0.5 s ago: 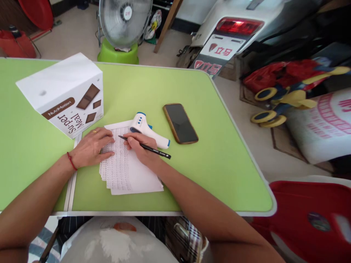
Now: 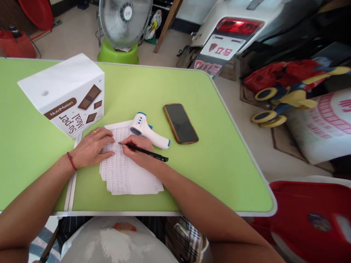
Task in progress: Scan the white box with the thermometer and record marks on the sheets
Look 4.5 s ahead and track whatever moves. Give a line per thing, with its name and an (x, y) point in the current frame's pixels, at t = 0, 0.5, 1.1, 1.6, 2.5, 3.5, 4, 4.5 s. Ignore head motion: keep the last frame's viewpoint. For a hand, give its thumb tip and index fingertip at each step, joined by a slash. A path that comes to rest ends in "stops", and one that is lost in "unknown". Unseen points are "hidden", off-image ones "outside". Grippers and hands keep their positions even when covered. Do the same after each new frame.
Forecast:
right hand: (125, 146)/(121, 147) (124, 147)/(121, 147) (125, 146)/(123, 148) (126, 145)/(123, 146) (123, 150)/(120, 152) (124, 150)/(122, 151) stops

